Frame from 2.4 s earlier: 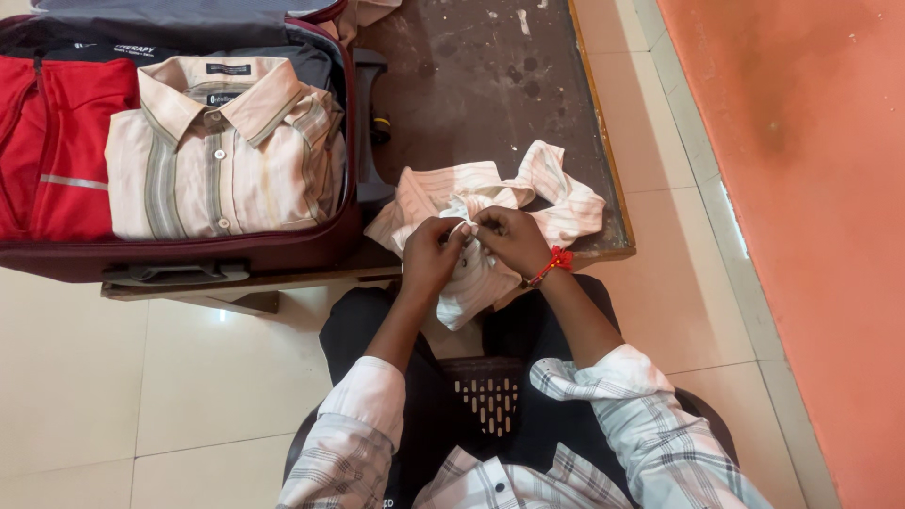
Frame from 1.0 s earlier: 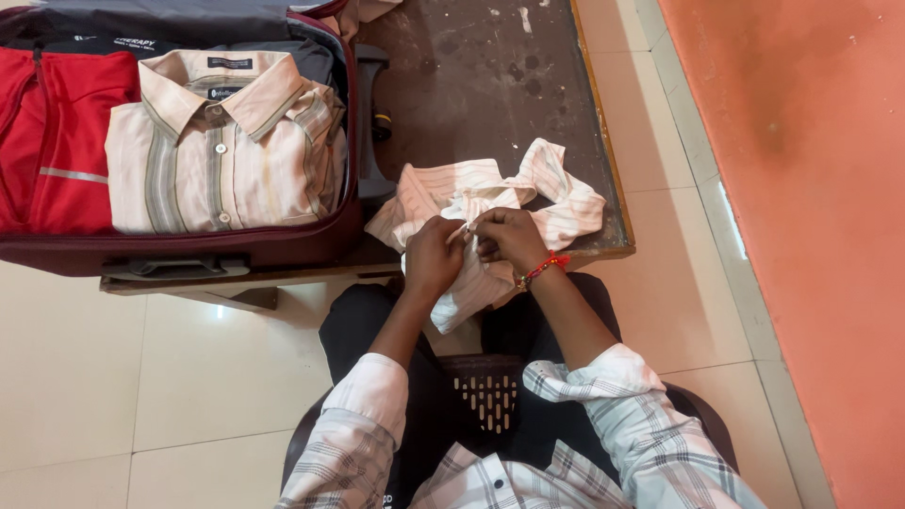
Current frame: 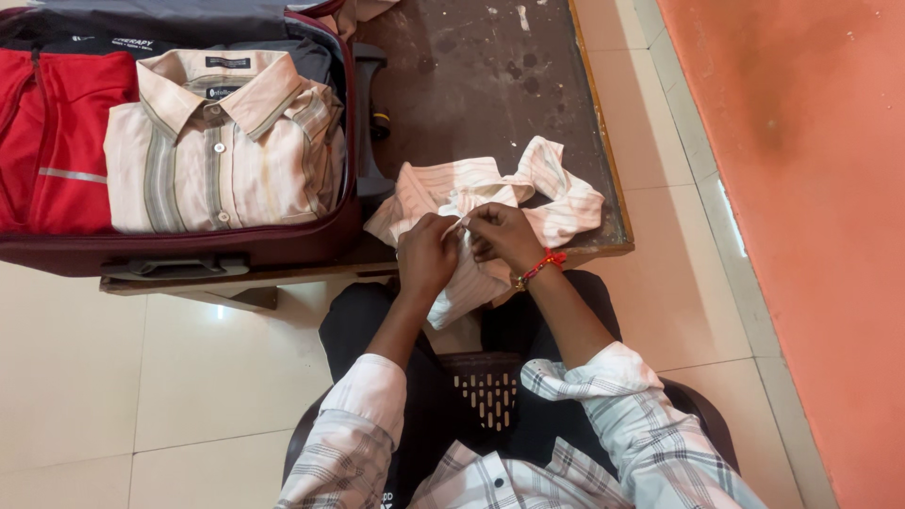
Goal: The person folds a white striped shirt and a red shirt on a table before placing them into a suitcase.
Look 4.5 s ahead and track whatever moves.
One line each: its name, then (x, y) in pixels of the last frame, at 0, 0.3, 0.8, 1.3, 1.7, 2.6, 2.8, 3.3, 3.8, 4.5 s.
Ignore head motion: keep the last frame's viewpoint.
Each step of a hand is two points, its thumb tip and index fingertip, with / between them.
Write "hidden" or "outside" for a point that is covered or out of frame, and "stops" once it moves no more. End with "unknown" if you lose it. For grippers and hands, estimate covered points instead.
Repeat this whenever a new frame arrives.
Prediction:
white striped shirt: (478, 202) (476, 200) (477, 202) (475, 202) (470, 206) (479, 225) (478, 226) (478, 209) stops
left hand: (454, 232)/(458, 219) (465, 233)/(461, 221) (455, 229)/(455, 219) (454, 229)/(452, 221) (450, 223)/(448, 216) (451, 234)/(451, 234) (442, 226)/(442, 233) (447, 226)/(439, 216) (472, 238)/(458, 230) (466, 224)/(459, 226)
right hand: (468, 220)/(468, 225) (472, 220)/(470, 221) (469, 219)/(467, 224) (471, 220)/(467, 222) (474, 216)/(475, 217) (519, 194)/(529, 167) (505, 205)/(511, 187) (467, 238)/(468, 239) (477, 244)/(472, 240) (483, 228)/(481, 235)

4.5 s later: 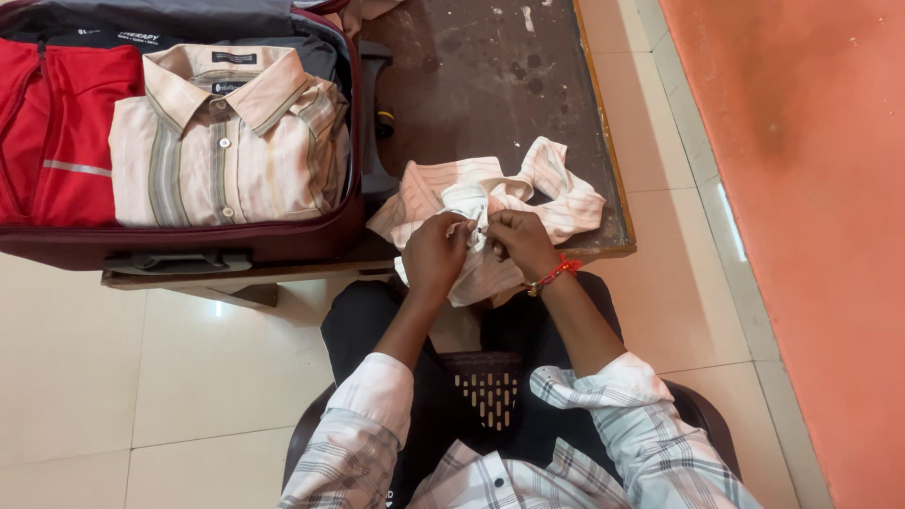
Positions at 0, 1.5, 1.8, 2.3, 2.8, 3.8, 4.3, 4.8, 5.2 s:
white striped shirt: (484, 208) (498, 222) (491, 234) (493, 245) (497, 209) (493, 140) (470, 80) (503, 35) (495, 123)
left hand: (472, 223)/(464, 225) (414, 224)/(419, 223) (456, 237)/(461, 244) (474, 249)/(464, 250) (443, 195)/(407, 165) (373, 32)/(352, 36) unknown
right hand: (488, 227)/(485, 234) (662, 174)/(670, 161) (537, 162)/(535, 144) (484, 210)/(476, 161) (523, 152)/(524, 130) (563, 18)/outside (580, 49)/(595, 36) (607, 55)/(614, 46) (596, 222)/(586, 200)

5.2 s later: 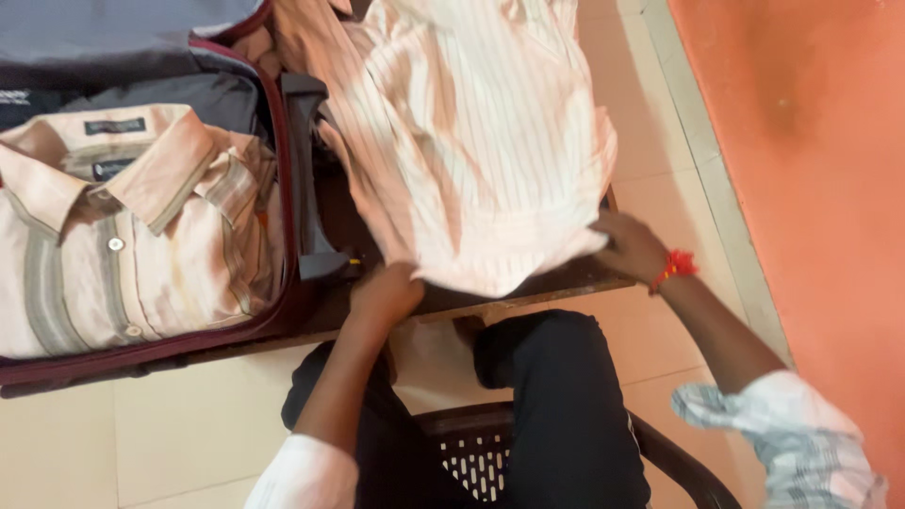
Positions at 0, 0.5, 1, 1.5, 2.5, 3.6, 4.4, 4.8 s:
white striped shirt: (474, 141) (470, 169) (454, 166) (458, 156) (453, 172) (450, 171) (448, 166) (446, 159)
left hand: (413, 279)/(411, 265) (370, 323)/(365, 285) (469, 320)/(460, 282) (438, 317)/(439, 303) (488, 285)/(484, 273) (445, 293)/(444, 280) (457, 284)/(438, 270) (473, 289)/(458, 278)
right hand: (593, 250)/(582, 225) (529, 331)/(526, 310) (506, 300)/(493, 271) (544, 169)/(557, 169) (504, 317)/(494, 303) (476, 329)/(476, 325) (476, 294)/(482, 279) (473, 296)/(479, 283)

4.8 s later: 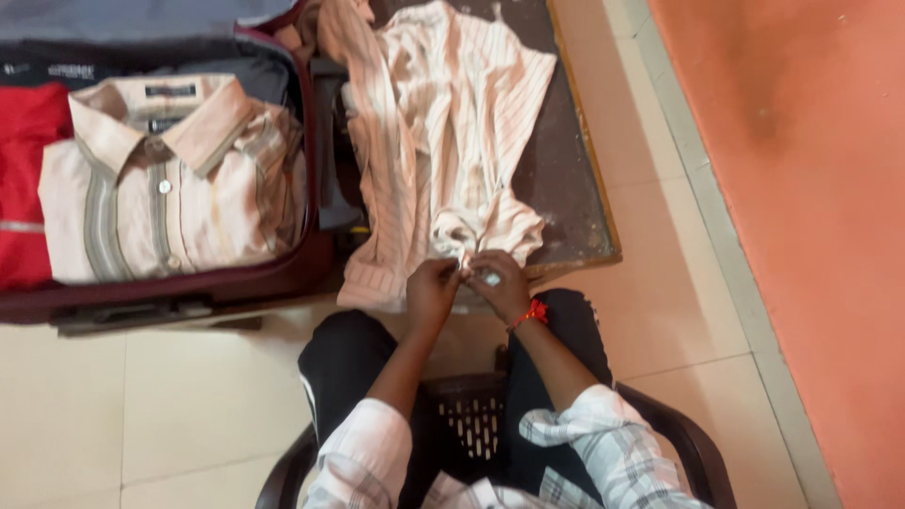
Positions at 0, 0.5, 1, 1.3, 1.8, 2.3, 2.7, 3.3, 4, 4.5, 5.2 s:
left hand: (466, 271)/(452, 262) (454, 268)/(447, 267) (451, 268)/(443, 270) (451, 269)/(441, 273) (444, 262)/(448, 267) (442, 251)/(445, 249) (442, 254)/(446, 255) (441, 254)/(429, 252) (433, 250)/(439, 256) (438, 249)/(439, 262) (445, 249)/(430, 244)
right hand: (466, 280)/(472, 267) (465, 280)/(471, 271) (462, 280)/(466, 278) (462, 280)/(465, 277) (461, 271)/(465, 259) (458, 254)/(460, 239) (453, 253)/(454, 241) (449, 260)/(452, 243) (452, 258)/(452, 244) (451, 258)/(452, 244) (458, 253)/(457, 240)

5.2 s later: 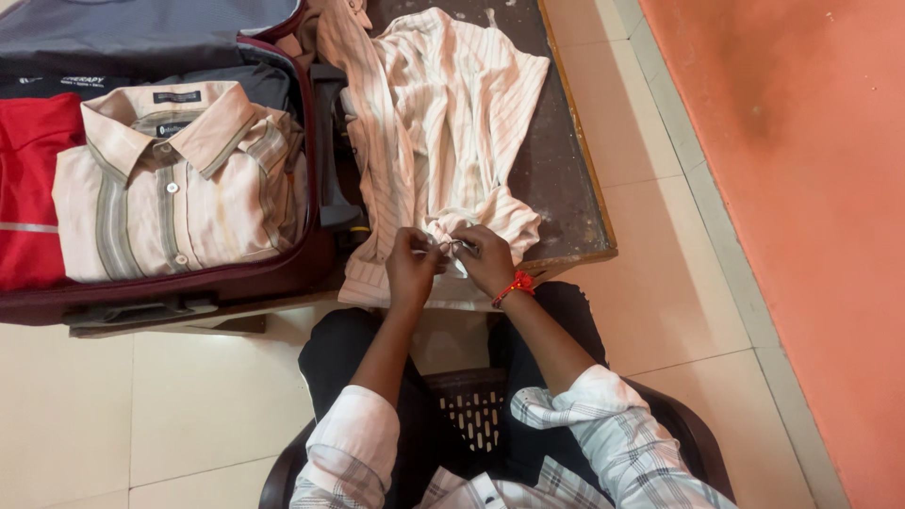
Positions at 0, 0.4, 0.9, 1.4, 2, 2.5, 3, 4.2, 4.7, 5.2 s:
white striped shirt: (440, 153) (439, 162) (440, 159) (440, 159) (437, 157) (441, 158) (441, 162) (467, 167) (467, 168) (460, 163)
left hand: (443, 245)/(428, 241) (445, 245)/(446, 233) (454, 247)/(449, 251) (458, 252)/(446, 256) (446, 248)/(440, 240) (425, 266)/(422, 250) (407, 299)/(396, 259) (429, 194)/(405, 181) (454, 236)/(452, 232) (445, 260)/(442, 251)
right hand: (456, 249)/(454, 236) (458, 246)/(457, 236) (459, 249)/(463, 242) (462, 250)/(462, 239) (486, 227)/(485, 219) (544, 199)/(544, 197) (652, 49)/(654, 44) (452, 228)/(447, 214) (467, 197)/(467, 195) (448, 190)/(445, 180)

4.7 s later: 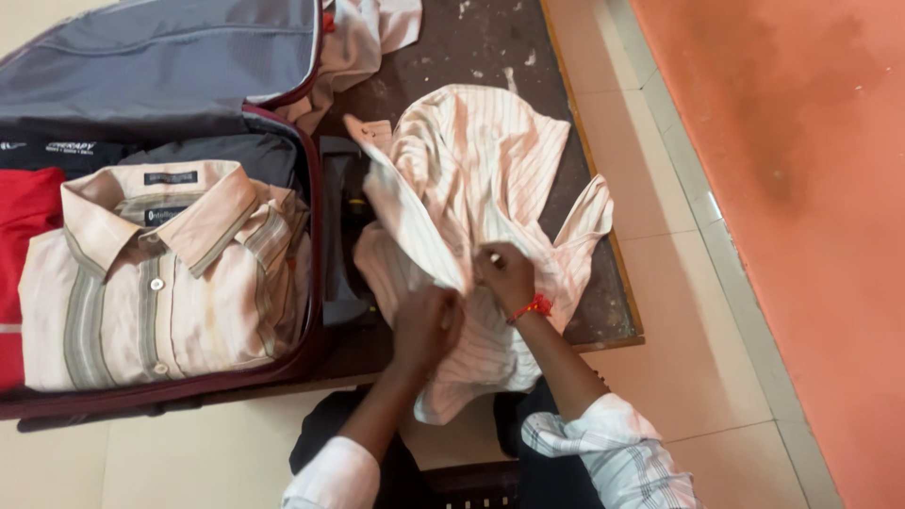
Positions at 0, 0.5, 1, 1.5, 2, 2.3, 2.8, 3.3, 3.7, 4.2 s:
left hand: (458, 310)/(456, 305) (448, 335)/(445, 323) (419, 254)/(425, 251) (458, 270)/(449, 254) (454, 284)/(445, 277) (437, 289)/(432, 283) (440, 309)/(439, 289) (443, 304)/(438, 299) stops
right hand: (472, 261)/(471, 256) (452, 256)/(449, 243) (506, 317)/(497, 328) (488, 260)/(484, 252) (470, 286)/(473, 275) (453, 315)/(452, 294) (468, 306)/(470, 294) (464, 312)/(465, 298) (472, 295)/(469, 279) (458, 319)/(455, 308)

